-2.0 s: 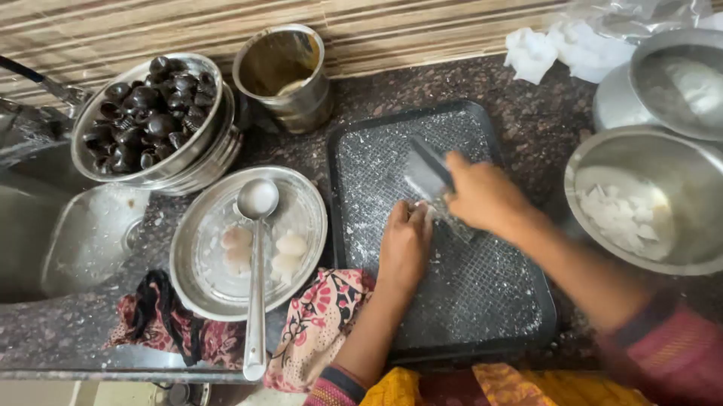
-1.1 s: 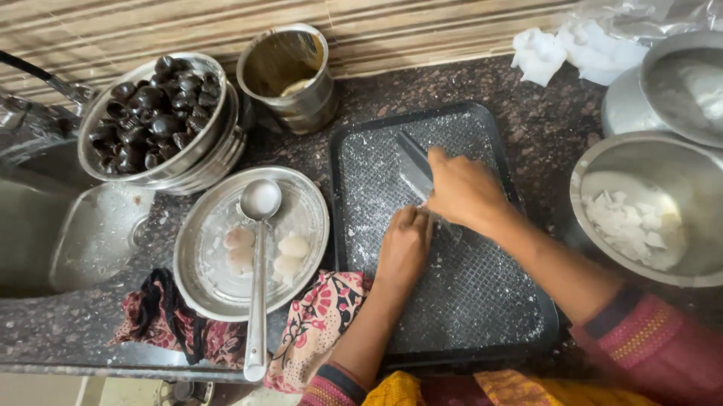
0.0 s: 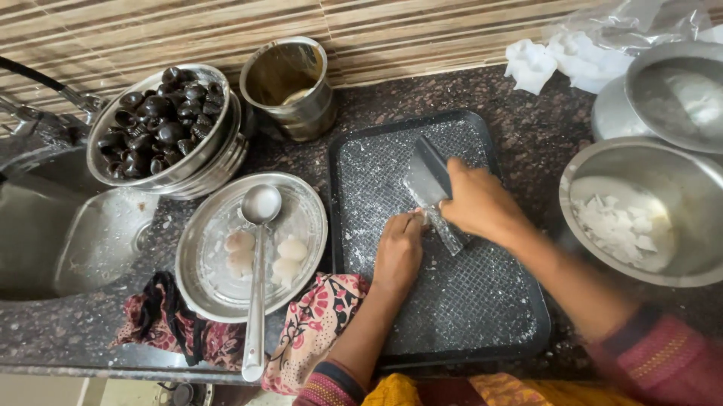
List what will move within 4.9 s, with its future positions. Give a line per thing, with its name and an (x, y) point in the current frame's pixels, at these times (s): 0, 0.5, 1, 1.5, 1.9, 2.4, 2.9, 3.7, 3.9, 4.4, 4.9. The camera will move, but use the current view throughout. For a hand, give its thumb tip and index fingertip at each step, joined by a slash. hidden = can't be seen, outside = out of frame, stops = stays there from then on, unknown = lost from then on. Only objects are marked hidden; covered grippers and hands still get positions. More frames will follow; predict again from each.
steel bench scraper with dark handle: (435, 192) (413, 167) (465, 213) (449, 213) (408, 183) (436, 215) (416, 215) (392, 186) (426, 193) (407, 219) (349, 203)
small whitish soap piece: (421, 215) (424, 221) (427, 228) (421, 230) (413, 230) (404, 229) (404, 235) (399, 231) (400, 236) (391, 236) (387, 236)
left hand: (421, 226)/(422, 214) (424, 230)/(424, 219) (418, 230)/(429, 213) (425, 231)/(421, 222) (421, 230)/(418, 223) (394, 235)/(401, 221) (399, 237)/(402, 234) (400, 238)/(399, 232) (401, 240)/(396, 227) (393, 245)/(393, 239) (388, 253)/(390, 241)
right hand: (446, 201)/(458, 178) (428, 188)/(435, 161) (478, 231)/(499, 190) (462, 223)/(474, 194) (432, 213)/(431, 177) (448, 226)/(464, 182) (432, 230)/(441, 204) (410, 201)/(414, 176) (430, 202)/(445, 179) (422, 232)/(427, 197) (378, 225)/(372, 200)

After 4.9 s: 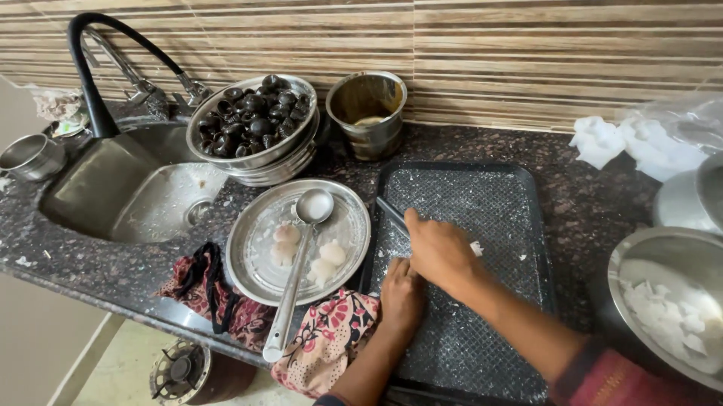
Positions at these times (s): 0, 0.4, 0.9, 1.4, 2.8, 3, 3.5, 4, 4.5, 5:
steel bench scraper with dark handle: (398, 221) (411, 216) (434, 237) (409, 230) (447, 249) (427, 235) (445, 239) (433, 238) (416, 207) (467, 258)
left hand: (420, 276)/(424, 264) (421, 271)/(420, 261) (423, 267)/(419, 260) (420, 267)/(419, 260) (423, 270)/(427, 263) (424, 270)/(426, 256) (425, 261)/(423, 260) (422, 259)/(420, 258) (422, 260)/(419, 259) (415, 269)/(426, 251)
right hand: (418, 247)/(419, 223) (422, 226)/(423, 206) (447, 252)/(450, 219) (431, 251)/(429, 232) (456, 259)/(467, 225) (445, 254)/(450, 228) (448, 248)/(458, 225) (441, 254)/(456, 231) (427, 224)/(436, 203) (471, 269)/(491, 244)

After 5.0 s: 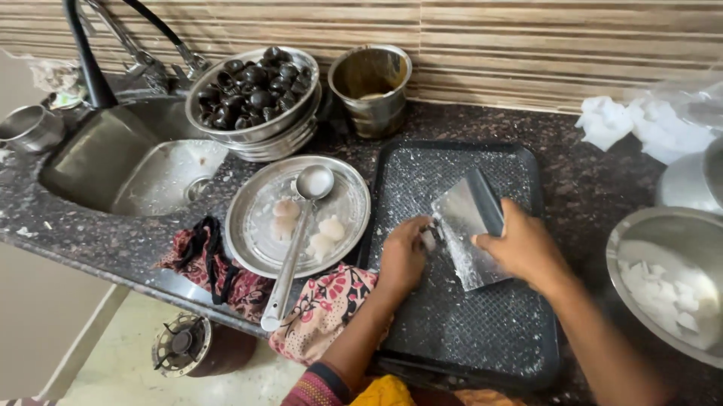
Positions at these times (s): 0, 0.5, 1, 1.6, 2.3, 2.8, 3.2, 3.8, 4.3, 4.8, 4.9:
steel bench scraper with dark handle: (471, 229) (464, 235) (523, 233) (467, 225) outside (715, 201) (524, 254) (505, 248) (478, 244) (439, 221) (437, 222)
small whitish soap piece: (428, 239) (433, 237) (418, 218) hidden hidden hidden (471, 263) (471, 255) stops
bunch of white soap chips: hidden hidden (458, 219) (449, 221) outside hidden hidden hidden hidden hidden hidden
left hand: (417, 240)/(430, 222) (436, 242)/(431, 226) (425, 218)/(417, 210) (440, 188)/(453, 185) outside (544, 229)/(527, 221) (470, 268)/(471, 254) (470, 261)/(468, 254) (467, 264)/(466, 254) (466, 270)/(463, 260) (467, 271)/(461, 266)
right hand: (475, 239)/(495, 215) (472, 248)/(493, 215) (529, 238)/(569, 204) (461, 229)/(479, 212) outside outside (538, 270)/(557, 224) (522, 264)/(531, 220) (498, 266)/(497, 228) (469, 247)/(458, 217) (466, 235)/(454, 209)

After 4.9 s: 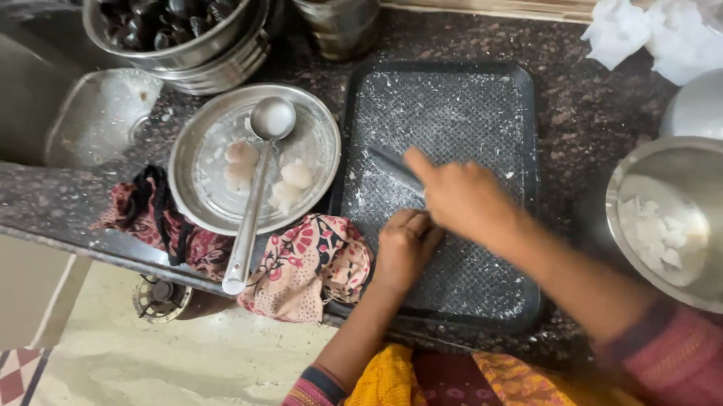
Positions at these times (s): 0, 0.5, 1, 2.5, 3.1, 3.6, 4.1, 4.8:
steel bench scraper with dark handle: (401, 175) (455, 188) (429, 190) (398, 169) (455, 182) (466, 179) (450, 160) (454, 188)
small whitish soap piece: (436, 210) (436, 211) (435, 210) hidden (428, 201) (442, 196) (446, 195) (429, 202)
left hand: (438, 228)/(431, 223) (436, 219)/(433, 208) (434, 218)/(437, 210) (436, 223)/(432, 219) (430, 205)/(426, 198) (448, 205)/(448, 197) (440, 206)/(452, 199) (427, 210)/(424, 202)
right hand: (435, 189)/(421, 157) (473, 207)/(481, 165) (462, 220)/(454, 183) (424, 183)/(409, 150) (469, 202)/(489, 164) (479, 198)/(495, 155) (467, 190)/(478, 145) (468, 211)/(485, 174)

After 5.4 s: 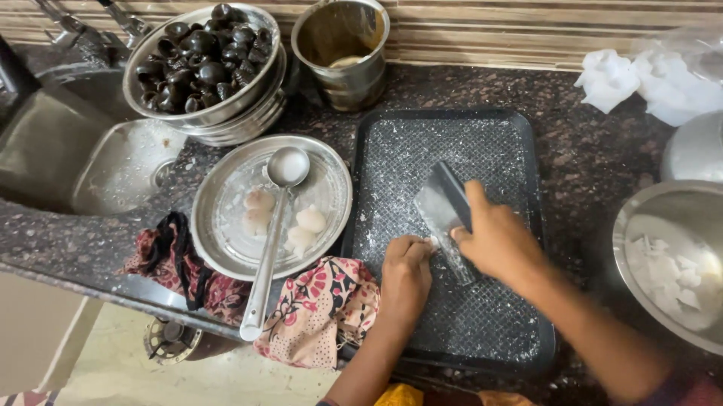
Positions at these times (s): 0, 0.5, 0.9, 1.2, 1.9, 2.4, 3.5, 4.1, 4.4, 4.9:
steel bench scraper with dark handle: (445, 219) (450, 228) (433, 212) (458, 222) (430, 226) (421, 200) (498, 221) outside outside (672, 255)
left hand: (427, 250)/(430, 247) (426, 250)/(431, 245) (421, 254)/(428, 247) (425, 253)/(426, 253) (418, 255)/(424, 253) (421, 250)/(419, 251) (438, 191)/(465, 162) outside outside (530, 246)/(511, 214)
right hand: (458, 231)/(474, 201) (461, 244)/(477, 207) (445, 227)/(462, 195) (464, 233)/(489, 195) (449, 254)/(459, 220) (436, 211)/(446, 174) (496, 229)/(520, 202) outside outside (697, 272)/outside

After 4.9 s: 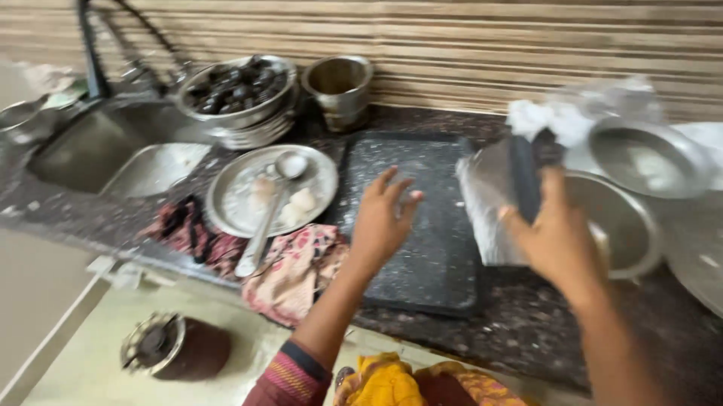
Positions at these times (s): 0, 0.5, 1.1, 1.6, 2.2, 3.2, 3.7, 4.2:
steel bench scraper with dark handle: (499, 201) (365, 227) (411, 217) (421, 214) (390, 199) (364, 178) (402, 181) (435, 208)
cream-white molded soap figure: (298, 206) (298, 206) (316, 189) (388, 222) (390, 223) (385, 218) stops
left hand: (418, 196)/(410, 180) (262, 202)/(261, 197) (318, 204)/(316, 171) (393, 232)/(391, 208) (394, 234)/(388, 215) (385, 228)/(387, 214) (372, 231)/(387, 207) (389, 228)/(386, 204)
right hand: (510, 207)/(549, 175) (369, 233)/(378, 199) (414, 228)/(432, 199) (428, 227)/(446, 197) (407, 228)/(404, 201) (378, 196)/(380, 187) (409, 193)/(421, 176) (425, 225)/(453, 220)

